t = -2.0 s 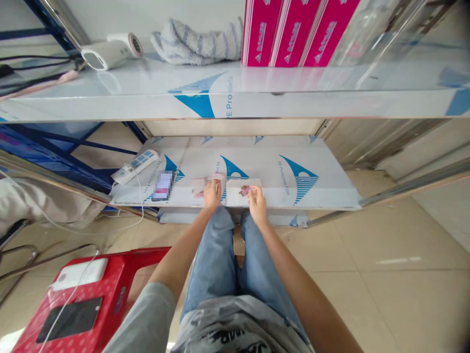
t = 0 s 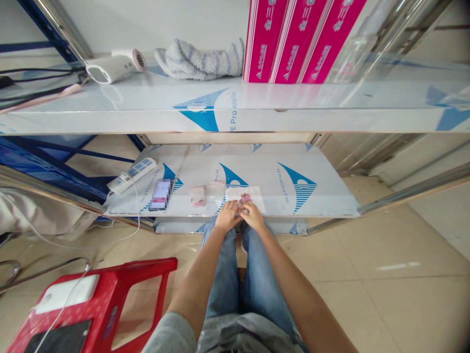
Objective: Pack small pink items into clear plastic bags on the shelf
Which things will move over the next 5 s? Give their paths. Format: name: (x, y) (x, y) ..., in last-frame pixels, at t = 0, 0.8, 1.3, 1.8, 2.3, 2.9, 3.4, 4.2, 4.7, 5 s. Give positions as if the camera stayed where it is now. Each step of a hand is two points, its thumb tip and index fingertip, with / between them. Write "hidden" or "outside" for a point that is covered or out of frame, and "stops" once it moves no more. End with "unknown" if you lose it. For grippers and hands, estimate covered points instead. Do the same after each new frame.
left hand: (242, 218)/(241, 208) (241, 214)/(238, 198) stops
right hand: (239, 210)/(239, 211) (242, 209)/(239, 208) (245, 206)/(243, 204) (246, 204)/(246, 204) (242, 205)/(242, 205) (244, 205)/(244, 206) (244, 203)/(243, 203) (254, 202)/(254, 200) (252, 201)/(252, 201) (250, 201)/(250, 201)

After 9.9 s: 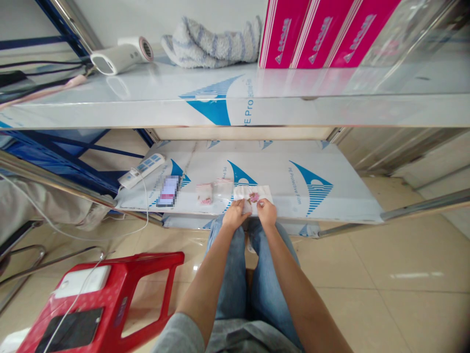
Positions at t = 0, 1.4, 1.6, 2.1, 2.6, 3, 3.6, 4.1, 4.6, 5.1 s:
small clear plastic bag: (247, 208) (247, 207) (247, 208) (247, 208) (245, 207) (236, 204) (244, 211) (245, 213) stops
left hand: (249, 214)/(246, 200) (250, 213)/(247, 200) (250, 214)/(247, 200) (250, 214)/(247, 200) (251, 214)/(244, 195) (238, 202)/(234, 195) (241, 211)/(239, 208) (240, 208)/(240, 211) stops
right hand: (260, 203)/(258, 203) (256, 202)/(258, 200) (256, 202)/(257, 202) (253, 204)/(253, 204) (250, 205)/(250, 205) (256, 204)/(254, 195) (251, 212)/(250, 209) (252, 210)/(251, 211) (249, 211)/(250, 208) (249, 211)/(248, 211)

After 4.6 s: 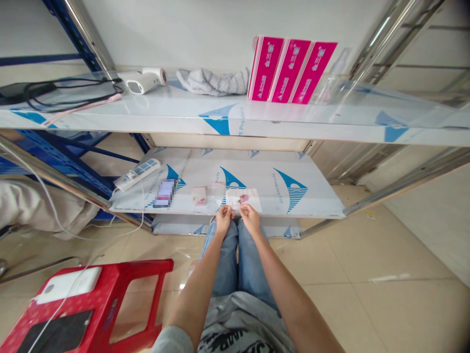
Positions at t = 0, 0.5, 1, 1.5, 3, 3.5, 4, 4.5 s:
small clear plastic bag: (235, 210) (236, 213) (237, 212) (236, 212) (242, 205) (223, 198) (199, 194) hidden
left hand: (233, 207)/(231, 210) (234, 207)/(233, 210) (236, 210)/(234, 211) (237, 209)/(234, 211) (243, 203)/(243, 206) (219, 191)/(221, 193) (192, 186)/(193, 188) (213, 196)/(214, 195)
right hand: (240, 208)/(240, 207) (239, 209)/(239, 210) (240, 210)/(238, 212) (239, 210)/(238, 212) (251, 205)/(246, 207) (245, 205)/(247, 202) stops

